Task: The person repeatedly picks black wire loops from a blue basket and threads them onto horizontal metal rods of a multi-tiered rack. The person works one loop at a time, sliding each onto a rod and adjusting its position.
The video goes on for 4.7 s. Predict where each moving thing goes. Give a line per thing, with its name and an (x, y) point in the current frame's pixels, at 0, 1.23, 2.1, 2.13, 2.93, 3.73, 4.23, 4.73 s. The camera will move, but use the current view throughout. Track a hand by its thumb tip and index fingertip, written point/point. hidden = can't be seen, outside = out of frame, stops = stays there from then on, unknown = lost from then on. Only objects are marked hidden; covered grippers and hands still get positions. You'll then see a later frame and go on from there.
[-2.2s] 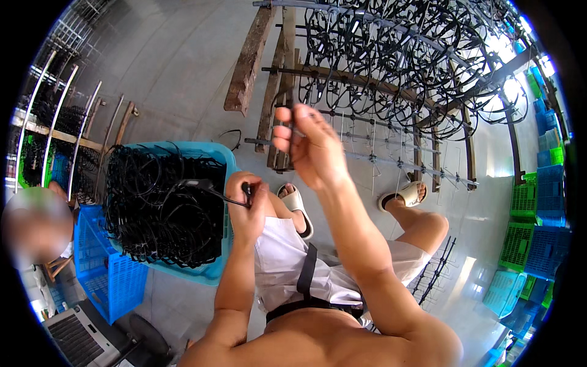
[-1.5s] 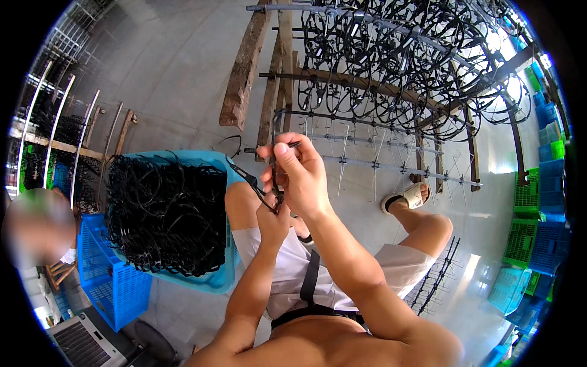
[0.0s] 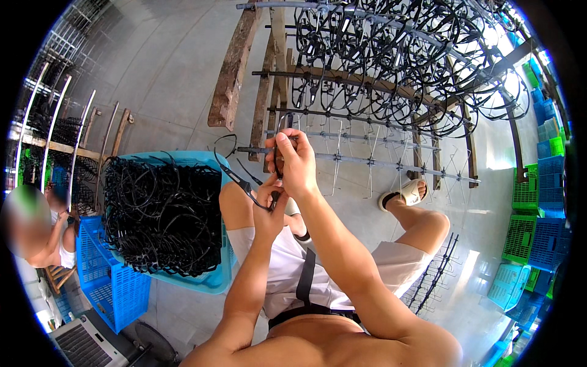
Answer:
black plastic glasses frame: (243, 184) (250, 175) (239, 178) (240, 179) (243, 183) stops
left hand: (286, 193)/(281, 190) (288, 183)/(283, 172) (291, 194)/(283, 177) (291, 194)/(283, 178) (294, 192)/(286, 181) (288, 186)/(286, 185) stops
right hand: (282, 135)/(281, 135) (284, 144)/(284, 144) (283, 143)/(282, 145) (282, 144)/(282, 146) (282, 150)/(283, 152) (304, 151)/(301, 143) (303, 105)/(290, 120) (309, 105)/(287, 124)

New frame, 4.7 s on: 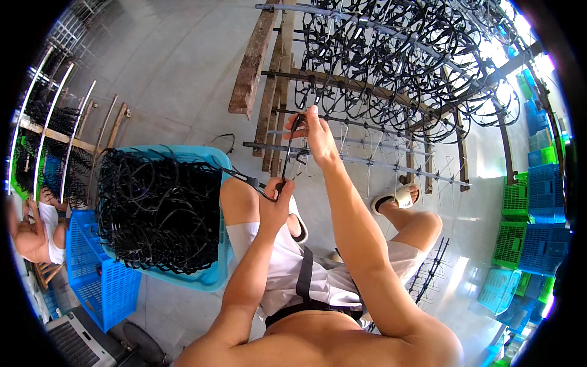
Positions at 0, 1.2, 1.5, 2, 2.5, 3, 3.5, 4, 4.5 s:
black plastic glasses frame: (248, 182) (302, 248) (402, 169) (404, 163) (329, 151) (326, 151) (329, 150) (337, 167) (331, 162)
left hand: (291, 184)/(290, 184) (302, 225)/(321, 209) (343, 229)/(350, 184) (310, 184)/(327, 188) (329, 196)/(325, 190) (327, 196)/(326, 192) (328, 196)/(326, 191) (335, 191)/(332, 190) (207, 198)/(199, 195)
right hand: (315, 105)/(291, 123) (322, 252)/(302, 242) (417, 172)/(378, 181) (422, 161)/(409, 153) (335, 143)/(332, 138) (330, 145)/(328, 140) (333, 147)/(331, 141) (342, 152)/(339, 147) (340, 194)/(348, 178)

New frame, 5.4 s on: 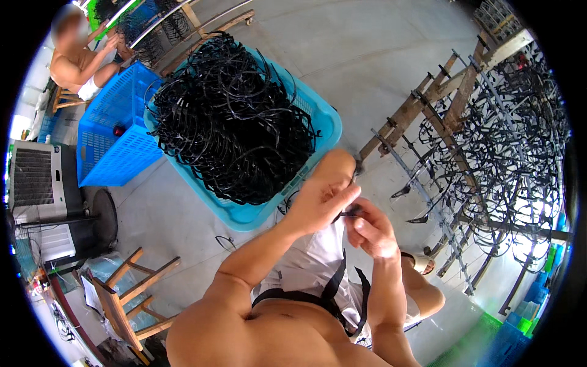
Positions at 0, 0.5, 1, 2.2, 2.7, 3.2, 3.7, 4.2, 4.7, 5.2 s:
black plastic glasses frame: (344, 214) (338, 303) (361, 310) (440, 214) (440, 216) (435, 231) (449, 222) stops
black plastic glasses frame: hidden hidden hidden hidden hidden hidden (283, 159) (313, 203) (444, 280) (464, 247)
left hand: (353, 184)/(353, 192) (376, 220)/(378, 227) (337, 269)/(341, 268) (416, 244)/(417, 241) (412, 241)/(418, 227) (424, 242)/(423, 240) (304, 165)/(292, 167) (315, 225)/(318, 224) (306, 132)/(307, 128) (296, 117)/(290, 113)
right hand: (358, 222)/(347, 203) (349, 280)/(342, 261) (366, 318)/(356, 314) (452, 208)/(446, 203) (447, 215)/(442, 208) (453, 217)/(448, 212) (440, 240)/(456, 236) (323, 227)/(329, 199) (443, 303)/(439, 291) (478, 244)/(475, 239)

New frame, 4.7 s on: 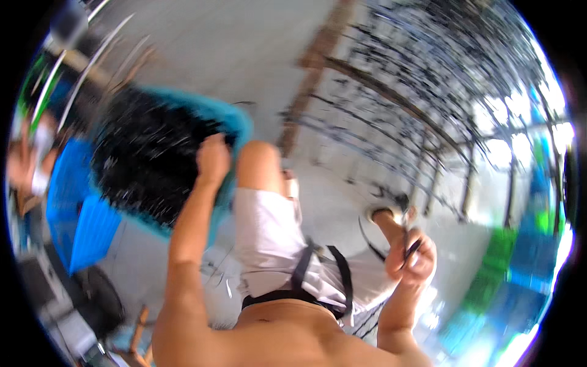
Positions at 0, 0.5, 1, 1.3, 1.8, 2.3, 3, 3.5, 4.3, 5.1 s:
black plastic glasses frame: (404, 234) (425, 184) (408, 175) (406, 173) (406, 172) (406, 173) (407, 175) (421, 188) stops
black plastic glasses frame: hidden (208, 122) (276, 205) (347, 242) (367, 228) (368, 228) (369, 214) (411, 255) (444, 200) (434, 188)
left hand: (220, 141)/(220, 137) (207, 132)/(201, 130) (260, 212)/(260, 189) (365, 251)/(364, 241) (388, 210)/(388, 206) (390, 206)/(389, 200) (396, 207)/(390, 205) (386, 295)/(381, 303) (412, 238)/(412, 230) (416, 219)/(413, 214)
right hand: (415, 258)/(406, 246) (442, 174)/(436, 171) (414, 174)/(409, 172) (414, 169)/(409, 167) (414, 168)/(408, 167) (413, 173)/(409, 169) (414, 177)/(410, 170) (395, 291)/(391, 271) (453, 192)/(447, 188) (436, 184)/(432, 180)

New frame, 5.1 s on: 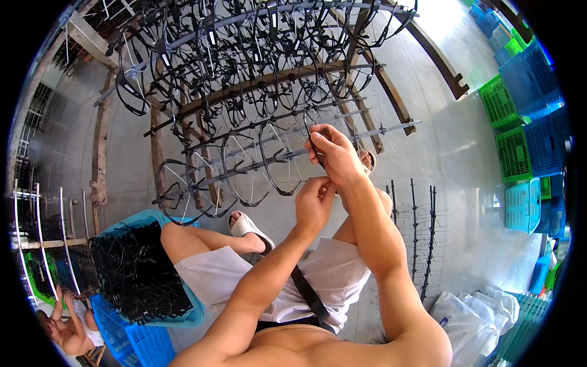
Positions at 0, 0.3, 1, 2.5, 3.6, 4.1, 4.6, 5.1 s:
black plastic glasses frame: (310, 142) (313, 145) (337, 130) (316, 147) stops
bunch of black plastic glasses frames: hidden hidden hidden (167, 290) (170, 306) (235, 274) (283, 252) (314, 283)
black plastic glasses frame: hidden hidden hidden hidden hidden hidden (323, 266) (411, 139)
left hand: (332, 182)/(327, 178) (334, 180)/(331, 173) (343, 210)/(331, 196) (168, 294)/(154, 285) (187, 311)/(150, 283) (239, 287)/(241, 237) (278, 275)/(288, 271) (291, 342)/(356, 298)
right hand: (314, 134)/(311, 132) (322, 141)/(319, 142) (341, 125)/(340, 115) (163, 287)/(166, 281) (185, 269)/(183, 285) (258, 288)/(250, 276) (334, 287)/(326, 269) (419, 125)/(402, 114)

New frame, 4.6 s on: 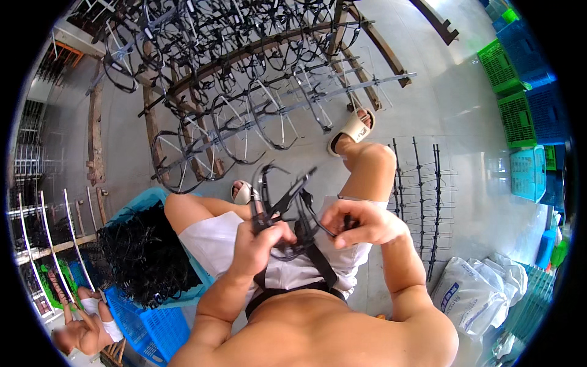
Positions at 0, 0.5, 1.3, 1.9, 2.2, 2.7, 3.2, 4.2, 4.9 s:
bunch of black plastic glasses frames: (280, 209) (310, 234) (322, 162) (322, 156) (320, 154) (325, 171) (300, 185) (354, 185) (308, 210)
black plastic glasses frame: (321, 218) (399, 76) (338, 85) (342, 89) (345, 90) (348, 77) stops
black plastic glasses frame: hidden hidden hidden hidden hidden hidden (350, 144) (377, 133) (405, 58)
left hand: (276, 233)/(287, 229) (289, 304)/(357, 249) (362, 134)/(358, 131) (360, 126)/(352, 126) (364, 126)/(355, 124) (351, 167)/(347, 132) (349, 185)/(348, 146) (364, 214)/(366, 213) (325, 266)/(347, 256)
right hand: (336, 243)/(326, 225) (407, 66)/(388, 57) (336, 78)/(330, 77) (344, 87)/(339, 89) (346, 85)/(338, 86) (370, 164)/(351, 144) (359, 174)/(350, 169) (402, 137)/(390, 137) (414, 39)/(399, 40)

